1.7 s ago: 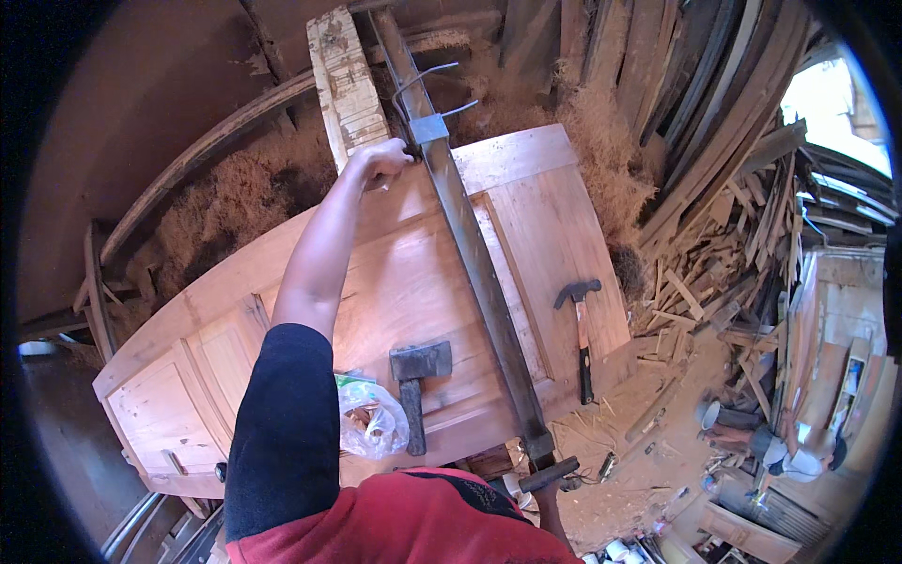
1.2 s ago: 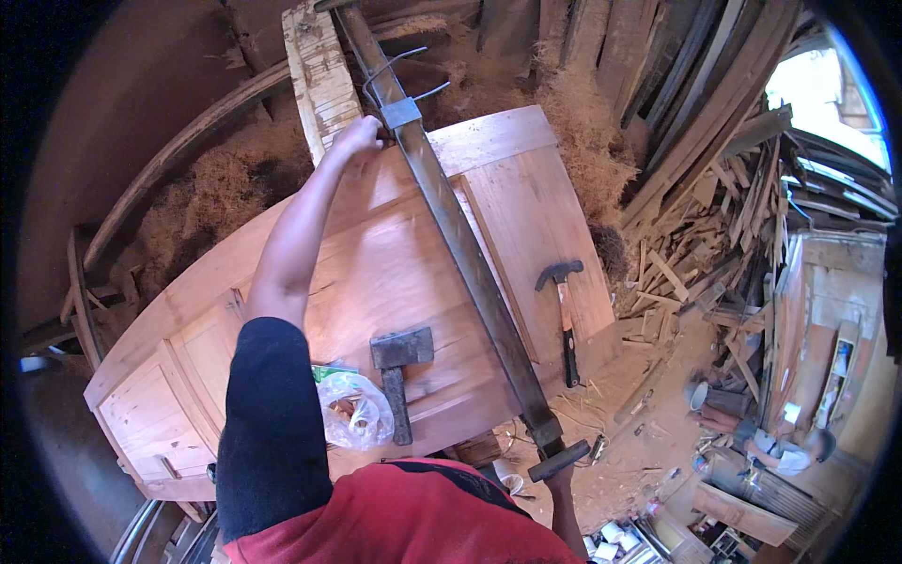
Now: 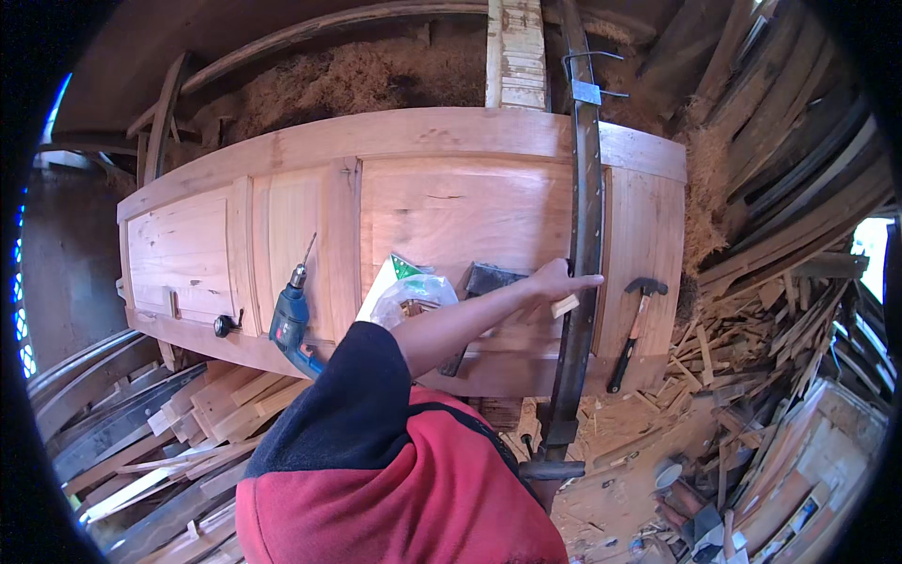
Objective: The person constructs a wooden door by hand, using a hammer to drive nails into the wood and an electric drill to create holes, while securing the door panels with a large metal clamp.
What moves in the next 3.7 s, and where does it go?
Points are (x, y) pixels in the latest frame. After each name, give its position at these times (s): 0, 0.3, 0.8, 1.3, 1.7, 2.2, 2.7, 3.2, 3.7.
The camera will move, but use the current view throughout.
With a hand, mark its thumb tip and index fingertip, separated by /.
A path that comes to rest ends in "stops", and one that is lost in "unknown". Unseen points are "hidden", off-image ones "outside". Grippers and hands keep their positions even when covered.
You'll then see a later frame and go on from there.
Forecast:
long metal bar clamp: (586, 240) (573, 237) (462, 250) (321, 249) (286, 264) (271, 286) (252, 312) (280, 276) (281, 269)
blue electric drill: (292, 321) (292, 321) (292, 321) (292, 321) (292, 321) (292, 321) (316, 313) (343, 355) (343, 355)
small pale wood block: (564, 306) (550, 299) (444, 317) (302, 265) (270, 272) (256, 299) (325, 274) (305, 296) (235, 327)
small reddish-brown wood block: hidden hidden (425, 326) (302, 280) (274, 288) (276, 294) (277, 300) (279, 307) (226, 343)
left hand: (591, 273)/(577, 284) (569, 271)/(568, 276) (462, 285)/(461, 294) (309, 245)/(309, 251) (280, 251)/(278, 258) (268, 271)/(261, 251) (340, 269)/(330, 273) (310, 285)/(307, 301) (232, 316)/(237, 328)
right hand: (531, 460)/(541, 460) (514, 453)/(524, 454) (475, 468)/(487, 457) (361, 455)/(377, 452) (305, 447)/(320, 443) (290, 440)/(303, 446) (280, 426)/(290, 427) (309, 406)/(320, 406) (308, 401)/(313, 394)

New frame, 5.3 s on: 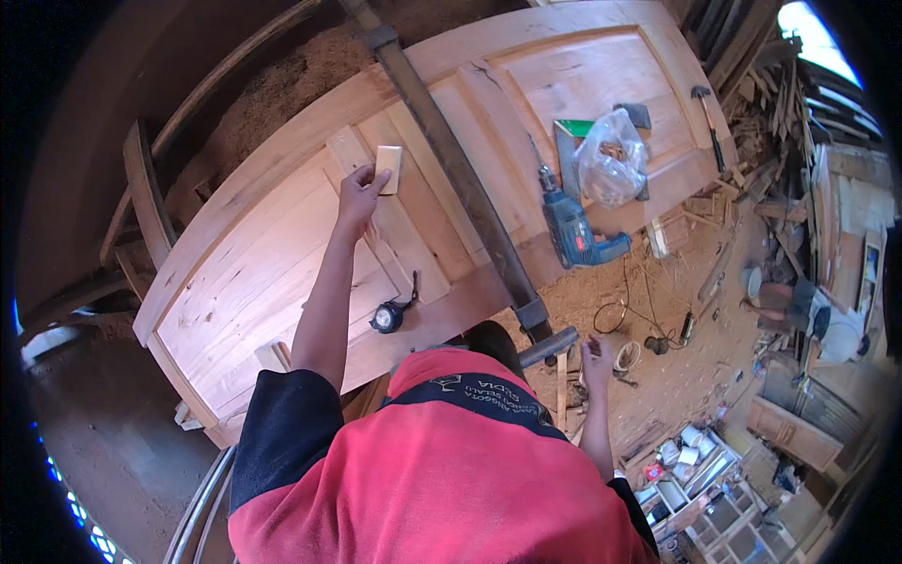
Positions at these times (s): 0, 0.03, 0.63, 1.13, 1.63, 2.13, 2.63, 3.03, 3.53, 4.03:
long metal bar clamp: (458, 172) (458, 172) (440, 134) (444, 130) (435, 127) (435, 124) (425, 114) (426, 115) (426, 117) (446, 134)
small pale wood block: (388, 169) (389, 169) (347, 82) (379, 75) (365, 73) (373, 77) hidden hidden hidden hidden
left hand: (388, 172)/(386, 168) (385, 169)/(381, 162) (334, 80)/(339, 75) (368, 78)/(366, 83) (362, 77)/(361, 73) (370, 80)/(375, 76) (373, 80)/(376, 77) (375, 79)/(377, 77) (375, 78)/(374, 77) (371, 66)/(364, 68)
right hand: (583, 344)/(589, 336) (590, 343)/(595, 335) (528, 280)/(531, 265) (514, 263)/(517, 249) (507, 258)/(513, 241) (502, 251)/(512, 234) (459, 192)/(477, 166) (458, 196)/(478, 161) (461, 203)/(480, 167) (482, 234)/(502, 200)

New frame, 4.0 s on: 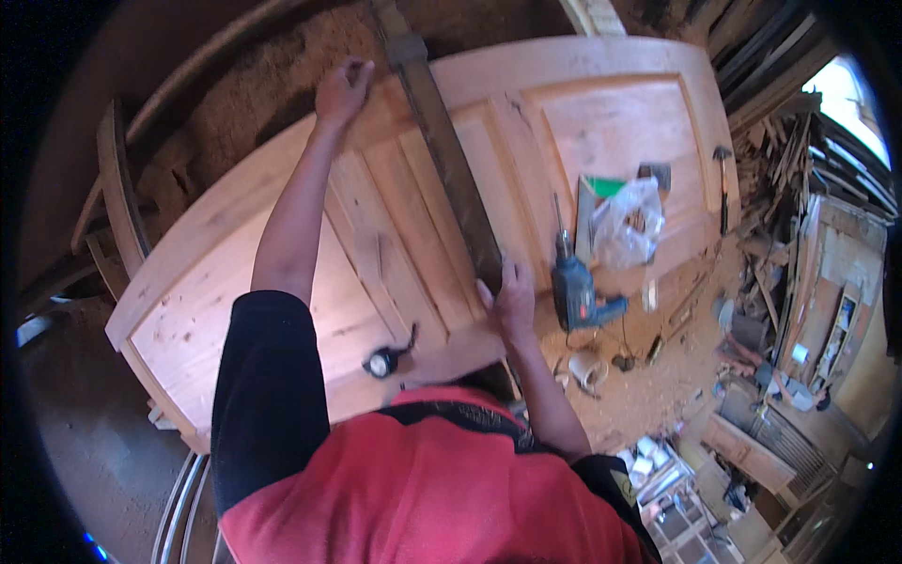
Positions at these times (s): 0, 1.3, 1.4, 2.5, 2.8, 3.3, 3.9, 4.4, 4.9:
long metal bar clamp: (454, 169) (474, 235) (474, 235) (479, 246) (471, 237) (457, 219) (450, 230) (482, 268) (443, 223)
small reddish-brown wood block: (369, 257) (463, 346) (463, 347) (469, 330) (467, 324) hidden hidden hidden hidden
left hand: (372, 70)/(362, 69) (460, 358)/(460, 352) (462, 355)/(461, 348) (461, 344)/(458, 337) (473, 336)/(471, 328) (476, 332)/(479, 325) (472, 330)/(477, 322) stops
right hand: (482, 284)/(507, 251) (559, 398)/(564, 389) (556, 395)/(559, 387) (568, 377)/(551, 363) (503, 405)/(500, 395) (511, 372)/(533, 355) (476, 408)/(479, 394) (534, 417)/(532, 401) (487, 394)/(486, 382)

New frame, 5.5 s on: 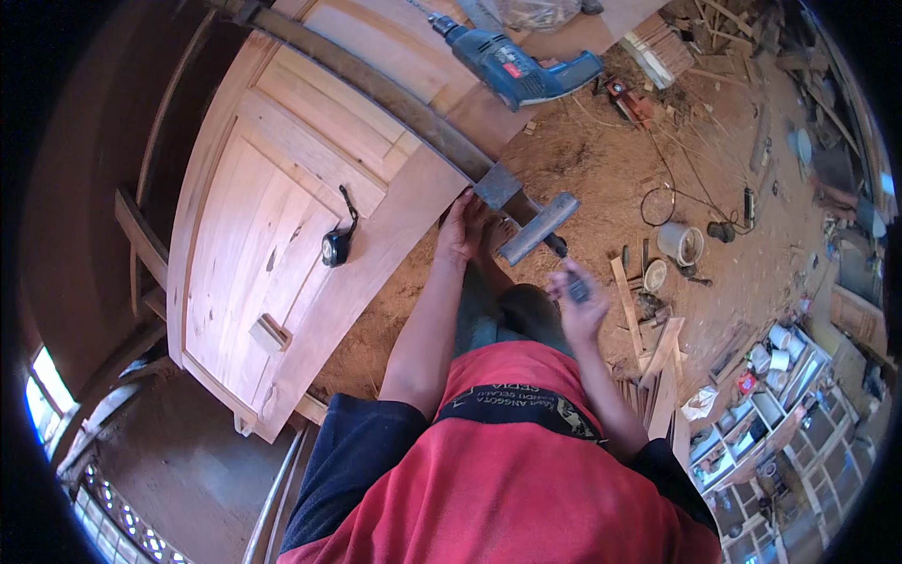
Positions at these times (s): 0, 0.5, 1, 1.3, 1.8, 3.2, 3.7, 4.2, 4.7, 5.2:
long metal bar clamp: (383, 93) (383, 89) (380, 96) (363, 87) (354, 93) (367, 129) (377, 107) (379, 91) (372, 84) (349, 73)
left hand: (469, 193)/(475, 186) (476, 206)/(471, 198) (415, 246)/(384, 203) (417, 248)/(382, 204) (421, 246)/(375, 201) (413, 254)/(371, 211) (415, 248)/(370, 206) (418, 252)/(373, 204) (419, 251)/(375, 204) (417, 258)/(370, 205)
right hand: (558, 278)/(576, 251) (592, 187)/(600, 174) (532, 249)/(518, 246) (567, 275)/(533, 287) (549, 273)/(553, 286) (521, 226)/(519, 234) (547, 230)/(531, 229) (537, 257)/(516, 262) (521, 272)/(503, 278) (569, 105)/(568, 55)

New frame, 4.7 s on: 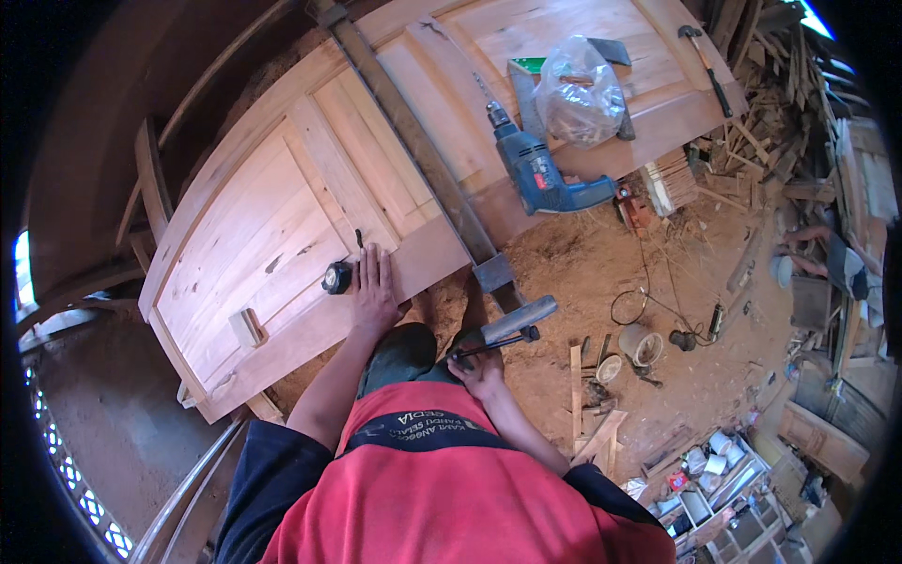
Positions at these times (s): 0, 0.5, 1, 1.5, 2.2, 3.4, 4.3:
blue electric drill: (531, 169) (531, 169) (526, 175) (429, 299) (347, 314) (327, 299) (349, 285)
left hand: (406, 302)/(382, 251) (403, 309)/(378, 251) (410, 304)/(385, 249) (448, 363)/(448, 274) (382, 331)/(380, 292) (356, 325)/(369, 282) (364, 307)/(380, 274)
right hand: (488, 344)/(472, 345) (575, 217)/(589, 176) (565, 223)/(566, 184) (521, 382)/(527, 347) (432, 377)/(447, 339) (419, 367)/(433, 326) (417, 345)/(436, 313)

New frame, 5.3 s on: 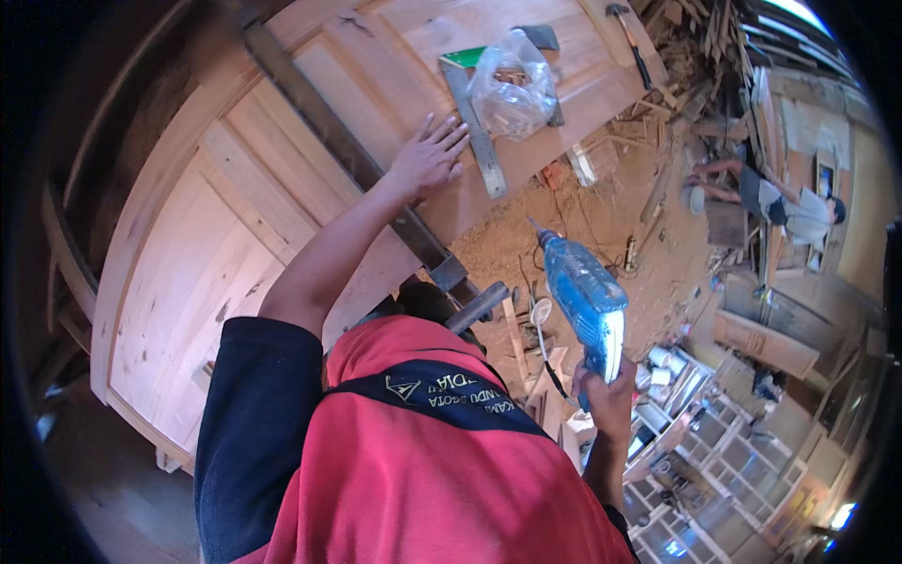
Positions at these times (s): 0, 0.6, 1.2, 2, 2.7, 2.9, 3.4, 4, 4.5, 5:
blue electric drill: (581, 286) (558, 247) (567, 235) (568, 210) (554, 202) (552, 204) (535, 199) (591, 165) outside outside
left hand: (459, 162)/(468, 134) (431, 172)/(445, 146) (596, 225)/(575, 213) (575, 181)/(566, 179) (557, 172)/(553, 170) (556, 177)/(550, 172) (533, 171)/(531, 167) (591, 131)/(583, 132) outside outside
right hand: (580, 368)/(582, 361) (562, 316)/(561, 312) (563, 288)/(561, 286) (573, 256)/(565, 255) (562, 248)/(557, 246) (560, 248)/(557, 246) (542, 238)/(545, 241) (598, 222)/(599, 225) outside outside

